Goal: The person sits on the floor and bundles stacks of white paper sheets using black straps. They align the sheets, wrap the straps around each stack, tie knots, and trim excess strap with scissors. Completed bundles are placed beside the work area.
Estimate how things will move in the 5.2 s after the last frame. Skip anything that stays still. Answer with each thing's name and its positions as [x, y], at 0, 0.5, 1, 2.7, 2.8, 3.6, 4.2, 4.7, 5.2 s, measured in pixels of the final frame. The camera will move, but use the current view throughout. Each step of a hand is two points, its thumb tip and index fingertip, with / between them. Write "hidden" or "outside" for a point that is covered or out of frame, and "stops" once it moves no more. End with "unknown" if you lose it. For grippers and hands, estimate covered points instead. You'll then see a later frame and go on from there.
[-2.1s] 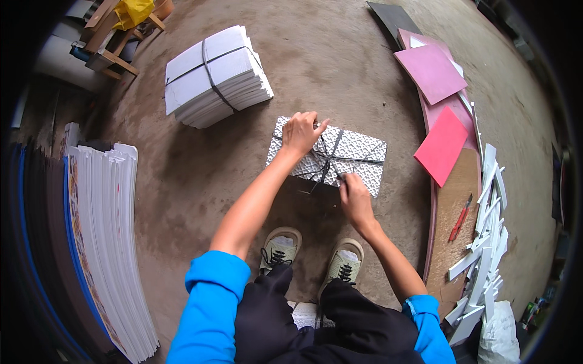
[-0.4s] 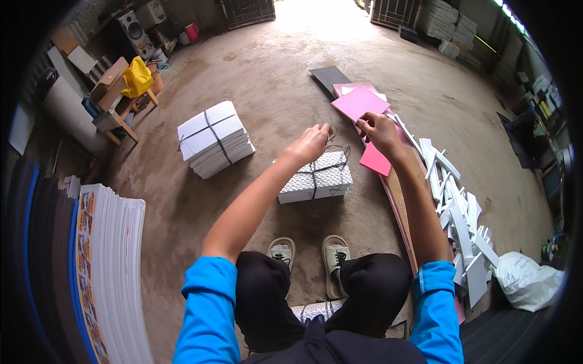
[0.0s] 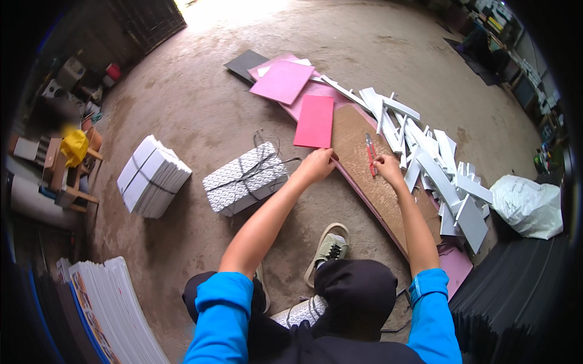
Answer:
red utility knife: [371, 155] [370, 156] [335, 156] [265, 193] [265, 193] [253, 151] [277, 136] [263, 168] [223, 215]
black strap offcuts: hidden hidden hidden hidden hidden [224, 171] [252, 152] [281, 188] [212, 225]
left hand: [334, 164]/[334, 157] [365, 165]/[365, 158] [290, 188]/[295, 164] [247, 188]/[249, 196] [246, 188]/[248, 195] [208, 160]/[218, 169] [221, 166]/[217, 160] [205, 210]/[200, 210] [196, 214]/[199, 221]
right hand: [373, 163]/[374, 163] [368, 170]/[377, 161] [335, 159]/[335, 153] [267, 201]/[271, 195] [267, 201]/[271, 196] [242, 163]/[243, 158] [257, 150]/[266, 146] [246, 185]/[249, 181] [224, 224]/[231, 221]

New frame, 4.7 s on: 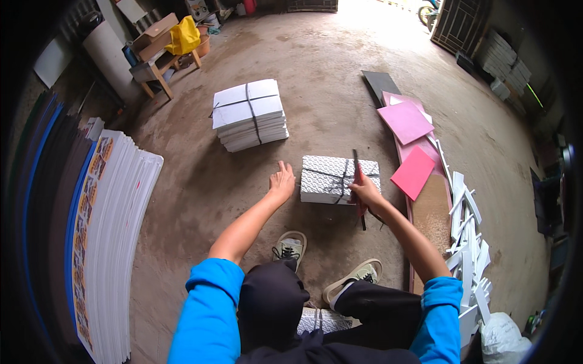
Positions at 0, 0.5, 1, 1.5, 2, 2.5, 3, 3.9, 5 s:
red utility knife: [358, 179] [287, 192] [285, 195] [289, 193] [288, 196] [362, 120] [419, 179] [403, 171] [409, 199]
black strap offcuts: [364, 206] [276, 194] [272, 201] [272, 194] [271, 195] [337, 141] [400, 185] [379, 185] [395, 192]
left hand: [281, 178]/[276, 174] [270, 175]/[266, 183] [263, 176]/[265, 187] [258, 176]/[262, 183] [262, 180]/[264, 184] [316, 164]/[318, 144] [357, 196]/[348, 195] [343, 169]/[333, 167] [388, 141]/[386, 142]
right hand: [338, 183]/[343, 183] [286, 200]/[291, 202] [283, 200]/[288, 201] [285, 198]/[290, 200] [283, 200]/[286, 204] [355, 113]/[352, 121] [425, 161]/[421, 168] [398, 168]/[396, 170] [406, 194]/[404, 197]

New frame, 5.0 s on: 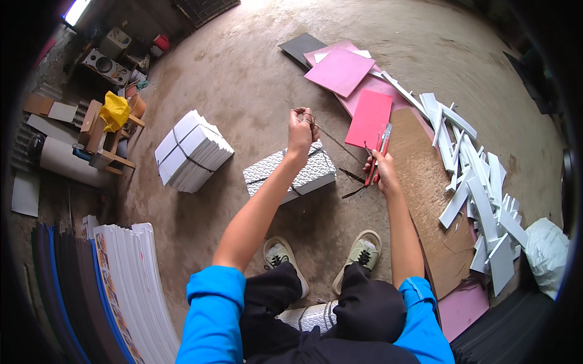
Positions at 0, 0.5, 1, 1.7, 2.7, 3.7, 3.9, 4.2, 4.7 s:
red utility knife: [380, 153] [347, 146] [337, 104] [429, 151] [429, 173] stops
black strap offcuts: [351, 159] [317, 131] [268, 128] [415, 167] [416, 179] [481, 218] [471, 228] hidden hidden
left hand: [308, 110]/[308, 112] [296, 89]/[296, 105] [218, 71]/[221, 83] [415, 174]/[418, 155] [419, 175]/[422, 168] [481, 180]/[484, 175] [442, 160]/[442, 157] [291, 161]/[292, 156] [285, 181]/[280, 175]
right hand: [373, 150]/[372, 153] [335, 134]/[326, 132] [326, 99]/[330, 109] [427, 146]/[414, 148] [421, 171]/[419, 157] [488, 207]/[499, 184] [465, 173]/[468, 156] [325, 158]/[325, 146] [301, 177]/[297, 167]

